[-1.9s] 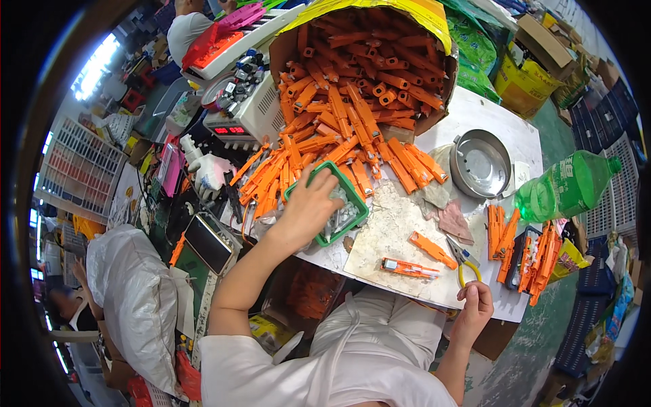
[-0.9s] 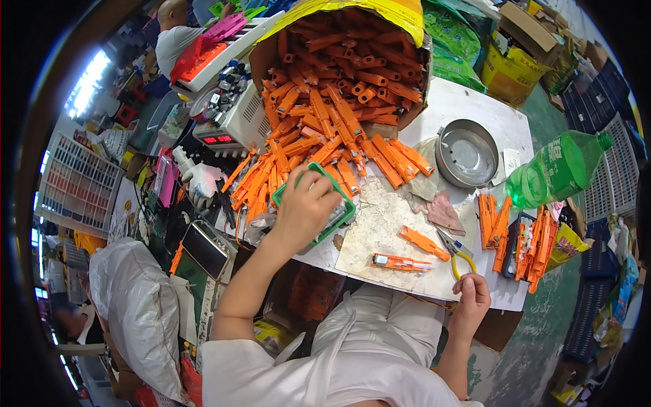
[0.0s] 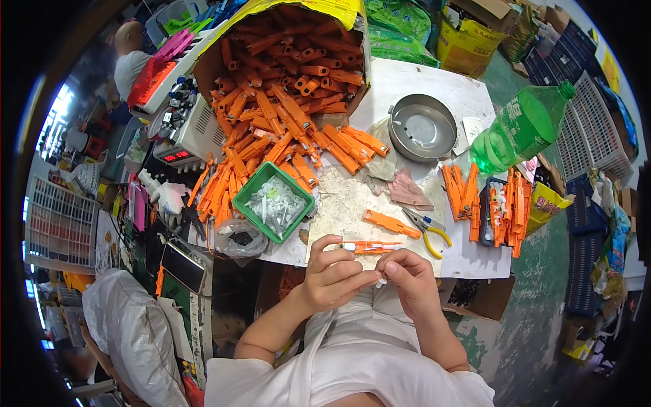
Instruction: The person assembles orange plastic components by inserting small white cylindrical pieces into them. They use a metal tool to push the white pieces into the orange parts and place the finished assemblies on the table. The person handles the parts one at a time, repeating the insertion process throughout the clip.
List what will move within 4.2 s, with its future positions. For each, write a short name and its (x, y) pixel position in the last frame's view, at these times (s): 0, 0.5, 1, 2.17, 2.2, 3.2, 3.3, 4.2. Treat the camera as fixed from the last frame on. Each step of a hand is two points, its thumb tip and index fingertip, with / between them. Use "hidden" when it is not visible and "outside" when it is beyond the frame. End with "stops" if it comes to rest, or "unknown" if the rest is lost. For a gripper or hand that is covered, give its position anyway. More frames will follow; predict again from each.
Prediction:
orange plastic housing with inner parts: (371, 247) (371, 247) (371, 247) (355, 248) (354, 248) (366, 248) (367, 247) (359, 251)
orange plastic cover half: (392, 224) (392, 224) (392, 224) (392, 224) (392, 224) (392, 224) (392, 224) (363, 249)
small white plastic piece: (382, 280) (382, 283) (379, 279) (356, 247) (355, 247) hidden hidden hidden
left hand: (373, 284)/(377, 276) (374, 282)/(376, 274) (373, 280)/(373, 272) (358, 269)/(361, 255) (358, 269)/(361, 255) (427, 390)/(453, 384) (408, 388)/(430, 387) (345, 261)/(342, 239)
right hand: (387, 267)/(380, 265) (388, 273)/(385, 269) (385, 277)/(381, 267) (366, 247)/(368, 243) (366, 247)/(368, 242) (382, 249)/(385, 244) (383, 249)/(386, 245) (380, 260)/(375, 242)

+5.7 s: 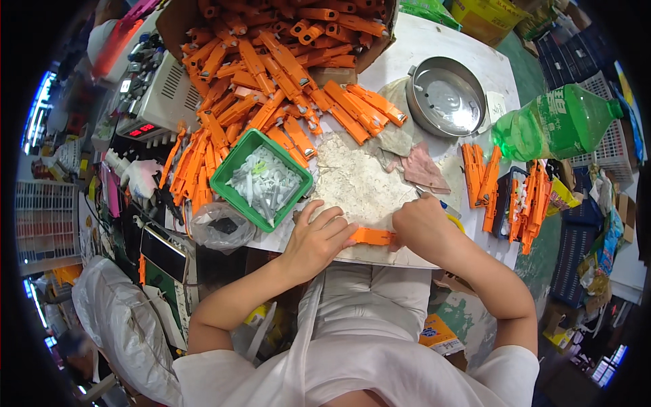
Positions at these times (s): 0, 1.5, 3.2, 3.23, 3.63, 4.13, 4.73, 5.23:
orange plastic housing with inner parts: (372, 239) (369, 237) (408, 262) (408, 262) (414, 266) (405, 241) (386, 230) (399, 227)
left hand: (350, 245)/(356, 228) (356, 236)/(341, 223) (397, 268)/(396, 255) (398, 268)/(396, 256) (409, 275)/(404, 255) (411, 264)/(410, 240) (397, 248)/(396, 218) (405, 244)/(404, 214)
right hand: (390, 246)/(408, 237) (383, 231)/(385, 227) (427, 272)/(415, 254) (428, 270)/(415, 253) (442, 259)/(424, 251) (463, 273)/(454, 276) (436, 248)/(440, 244) (421, 281)/(433, 274)

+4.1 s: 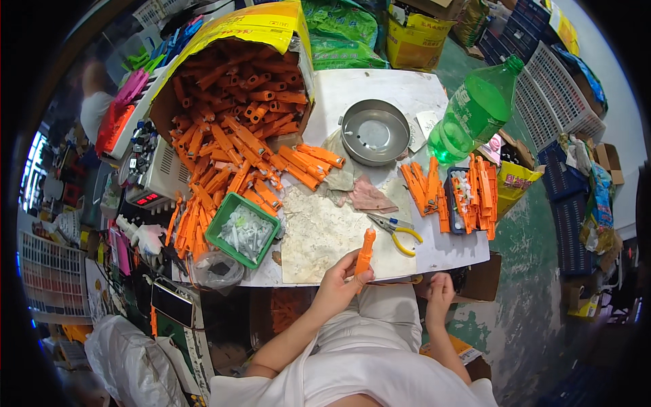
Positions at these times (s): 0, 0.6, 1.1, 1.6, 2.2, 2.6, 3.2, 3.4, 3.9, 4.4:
orange plastic housing with inner parts: (364, 257) (343, 251) (351, 245) (334, 239) (393, 179) (389, 178) (387, 179) (387, 179) (386, 178) (387, 173)
thin orange test cable with plug: hidden hidden (386, 298) (392, 288) (398, 277) (397, 279) (392, 281) (392, 280) (393, 279) (393, 273)
left hand: (372, 275)/(370, 257) (353, 262)/(351, 240) (357, 256)/(355, 235) (349, 251)/(334, 230) (349, 261)/(340, 244) (353, 260)/(350, 245) (354, 260)/(354, 248) stops
right hand: (438, 277)/(432, 282) (418, 267)/(422, 262) (389, 288)/(400, 281) (344, 271)/(358, 260) (390, 204)/(404, 211) (386, 202)/(399, 211) (384, 203)/(396, 211) (383, 202)/(395, 211) (382, 202)/(395, 210) (382, 197)/(391, 203)

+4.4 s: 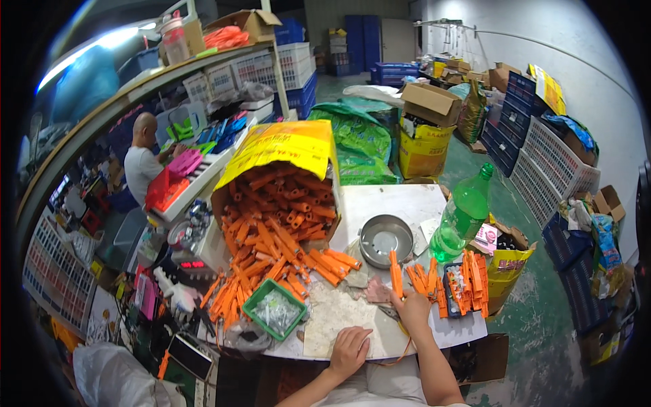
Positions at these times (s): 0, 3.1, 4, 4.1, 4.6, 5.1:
orange plastic housing with inner parts: (396, 275) (351, 289) (365, 344) (364, 345) (366, 341) (378, 324)
thin orange test cable with plug: (400, 357) (386, 371) (405, 365) (410, 369) (388, 370) (378, 374)
left hand: (366, 341)/(367, 332) (353, 297)/(356, 280) (370, 356)/(370, 335) (369, 357)/(368, 335) (374, 353)/(364, 332) (368, 338)/(357, 318)

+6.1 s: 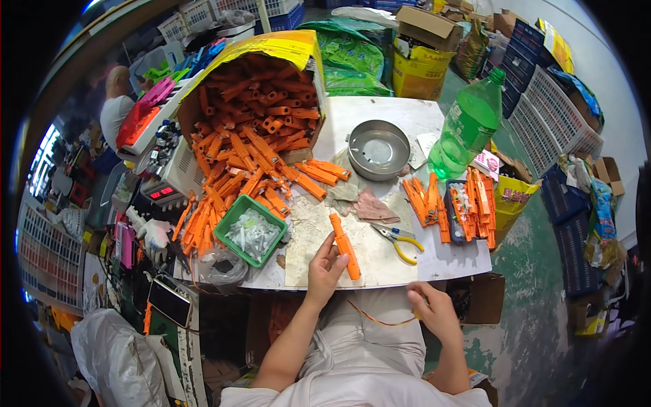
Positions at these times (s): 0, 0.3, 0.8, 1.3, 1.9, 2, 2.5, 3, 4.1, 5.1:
orange plastic housing with inner parts: (345, 247) (341, 246) (345, 249) (349, 278) (352, 281) (354, 282) (356, 287) (353, 280) (371, 294) (340, 269)
thin orange test cable with plug: (387, 323) (385, 309) stops
thin metal screwdriver with blue handle: (394, 230) (394, 230) (386, 236) (379, 264) (381, 282) (380, 287) (384, 293) (381, 307) (411, 272) (374, 271)
left hand: (347, 256)/(336, 231) (343, 253)/(334, 230) (346, 258)/(346, 239) (354, 290)/(359, 265) (358, 295)/(361, 269) (359, 295)/(362, 268) (358, 303)/(363, 277) (357, 290)/(362, 266) (370, 298)/(380, 285) (342, 283)/(341, 253)
right hand: (409, 298)/(411, 289) (421, 265)/(425, 258) (392, 247)/(395, 241) (395, 273)/(387, 276) (397, 294)/(394, 288) (397, 297)/(392, 295) (399, 300)/(393, 301) (394, 315)/(391, 309) (394, 273)/(394, 263) (393, 288)/(391, 274)

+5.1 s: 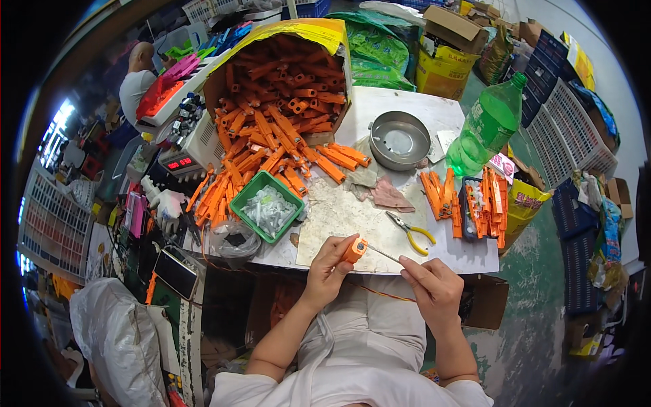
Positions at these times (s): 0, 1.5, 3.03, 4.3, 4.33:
orange plastic housing with inner parts: (353, 251) (361, 260) (356, 268) stops
thin metal screwdriver with blue handle: (387, 255) (391, 271) (380, 278) (380, 292) (377, 291)
left hand: (353, 265)/(355, 236) (356, 271)/(362, 251) (359, 277)/(359, 248) stops
right hand: (404, 274)/(403, 259) (405, 287)/(405, 273) (396, 289)/(391, 278) (396, 301)/(390, 292) (396, 301)/(390, 291)

